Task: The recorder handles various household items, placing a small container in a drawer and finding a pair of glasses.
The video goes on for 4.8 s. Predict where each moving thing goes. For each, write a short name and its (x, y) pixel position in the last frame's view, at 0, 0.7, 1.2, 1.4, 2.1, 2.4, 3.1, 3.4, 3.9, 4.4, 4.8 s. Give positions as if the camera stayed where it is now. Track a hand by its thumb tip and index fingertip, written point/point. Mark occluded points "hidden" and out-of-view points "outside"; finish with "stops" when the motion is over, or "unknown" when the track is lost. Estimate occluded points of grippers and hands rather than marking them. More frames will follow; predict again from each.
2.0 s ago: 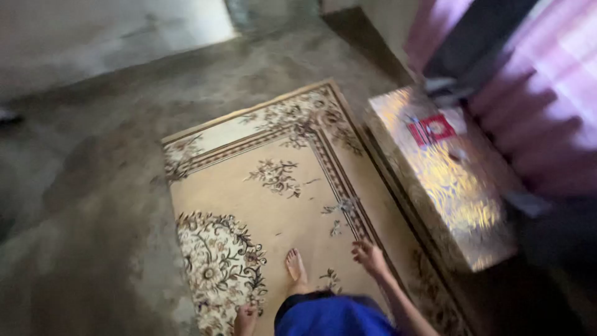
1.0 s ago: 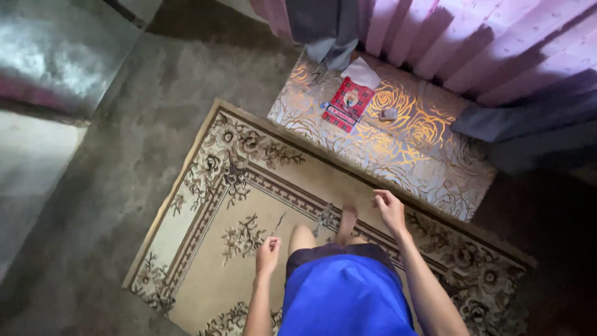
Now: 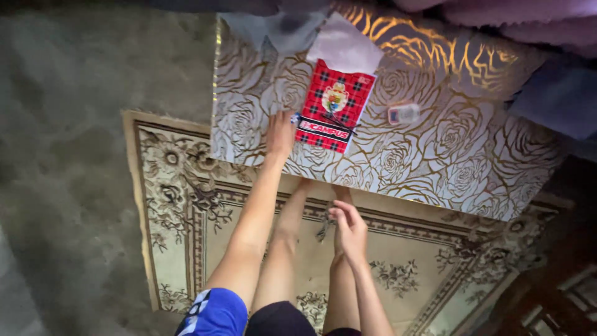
red plaid notebook: (334, 106) (334, 106) (335, 107) (341, 110) (334, 116) (332, 118) (324, 124) (325, 125) (327, 132) (330, 131) (332, 124)
white paper tissue: (343, 47) (343, 47) (339, 43) (343, 46) (437, 118) (429, 131) (399, 123) (397, 131) (371, 149) (364, 152) (368, 144)
small clear container with pink rim: (404, 114) (404, 114) (404, 114) (404, 114) (404, 114) (404, 114) (400, 111) (399, 110) (358, 132) (352, 131) (372, 126)
small blue and white item: (295, 119) (295, 139) (306, 126) (308, 132) (300, 138) (299, 139) (293, 144) (293, 145) (291, 150) (294, 155) (300, 151)
left hand: (294, 124)/(291, 112) (296, 141)/(293, 132) (320, 129)/(302, 119) (321, 131)/(305, 130) (315, 139)/(305, 137) (313, 140)/(302, 140) (304, 146)/(296, 144) (303, 146)/(296, 145) (302, 153)/(295, 152) (306, 152)/(297, 153) (306, 148)/(300, 145)
right hand: (339, 210)/(335, 201) (381, 176)/(378, 170) (360, 56)/(373, 29) (358, 67)/(370, 46) (438, 128)/(440, 121) (439, 137)/(439, 125) (405, 126)/(414, 103) (393, 133)/(404, 113) (370, 143)/(363, 139) (360, 147)/(356, 140) (361, 143)/(380, 133)

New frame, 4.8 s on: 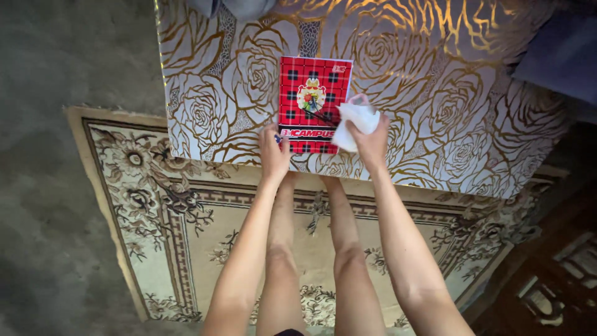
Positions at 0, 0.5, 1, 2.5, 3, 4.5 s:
white paper tissue: (355, 125) (388, 132) (433, 113) hidden hidden hidden
small clear container with pink rim: (359, 103) (377, 102) (381, 105) outside outside outside
small blue and white item: (278, 139) (263, 128) (265, 117) hidden hidden hidden
left hand: (286, 134)/(278, 131) (271, 126)/(265, 120) (263, 133)/(248, 111) outside outside outside
right hand: (348, 124)/(368, 111) (387, 124)/(406, 112) (389, 113)/(413, 93) outside outside outside

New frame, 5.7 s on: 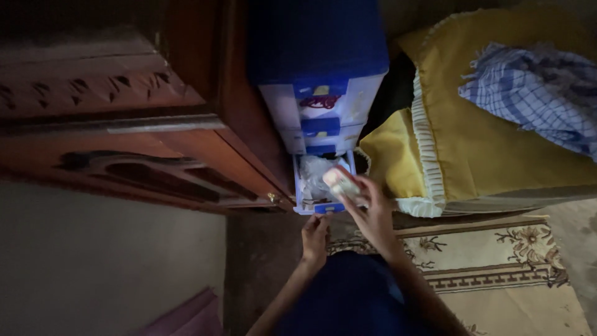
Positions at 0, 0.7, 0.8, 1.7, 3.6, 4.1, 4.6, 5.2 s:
plastic drawer with blue handle: (325, 189) (325, 190) (326, 189) (323, 164) (328, 166) hidden hidden hidden
left hand: (329, 215)/(328, 221) (328, 218)/(331, 221) (328, 218)/(332, 219) (330, 189)/(331, 173) unknown
right hand: (344, 198)/(357, 176) (329, 191)/(329, 181) (331, 190)/(330, 181) (359, 218)/(357, 207) (386, 238)/(384, 232) (487, 282)/(483, 272) outside outside

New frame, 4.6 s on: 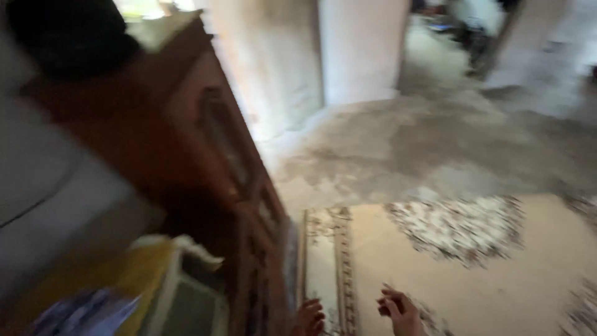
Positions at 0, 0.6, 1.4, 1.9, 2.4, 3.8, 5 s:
left hand: (299, 323)/(311, 317) (379, 227)/(381, 234) (450, 232)/(453, 237) (594, 310)/outside outside outside outside
right hand: (389, 297)/(386, 290) (432, 267)/(429, 263) (518, 289)/(510, 283) outside outside outside outside

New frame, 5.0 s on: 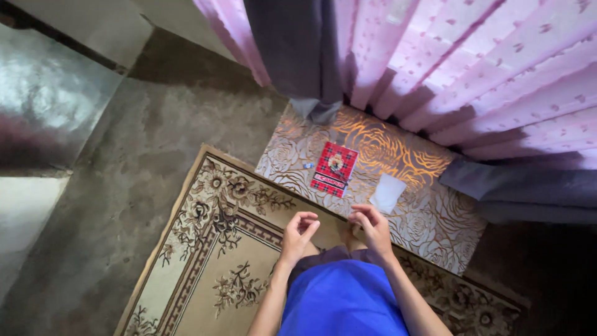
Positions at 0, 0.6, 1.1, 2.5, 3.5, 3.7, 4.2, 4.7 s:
white paper tissue: (387, 194) (387, 194) (387, 194) (376, 192) (193, 236) (170, 237) (109, 194) (66, 161)
left hand: (317, 223)/(315, 217) (326, 212)/(327, 214) (343, 201)/(346, 202) (341, 221)/(339, 215) (185, 249)/(185, 240) (167, 247)/(171, 240) (103, 202)/(103, 196) (62, 169)/(64, 164)
right hand: (358, 215)/(353, 208) (369, 201)/(366, 195) (370, 194)/(368, 190) (374, 195)/(376, 192) (199, 227)/(197, 227) (176, 230)/(176, 228) (117, 187)/(116, 185) (71, 155)/(73, 154)

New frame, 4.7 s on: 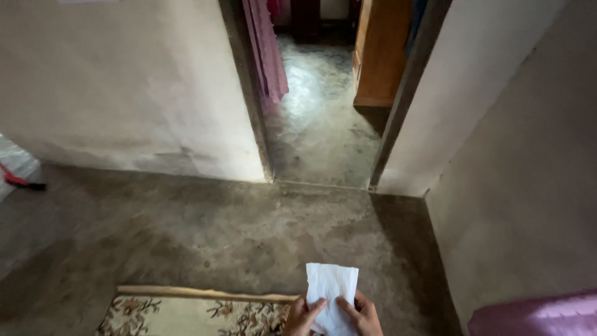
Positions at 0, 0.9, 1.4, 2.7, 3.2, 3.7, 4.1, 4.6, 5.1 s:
white paper tissue: (331, 297) (324, 166) (339, 121) (333, 59) (344, 39) (338, 21) (332, 18) (335, 3) outside
left hand: (324, 299)/(325, 290) (317, 168)/(318, 172) (334, 125)/(334, 128) (333, 62)/(332, 69) (339, 44)/(338, 50) (332, 21)/(333, 27) (327, 17)/(326, 20) (329, 6)/(329, 9) outside
right hand: (339, 299)/(337, 291) (329, 165)/(328, 168) (345, 118)/(343, 122) (337, 58)/(336, 61) (347, 34)/(346, 39) (341, 20)/(340, 24) (335, 19)/(335, 23) (338, 3)/(337, 6) outside/(333, 0)

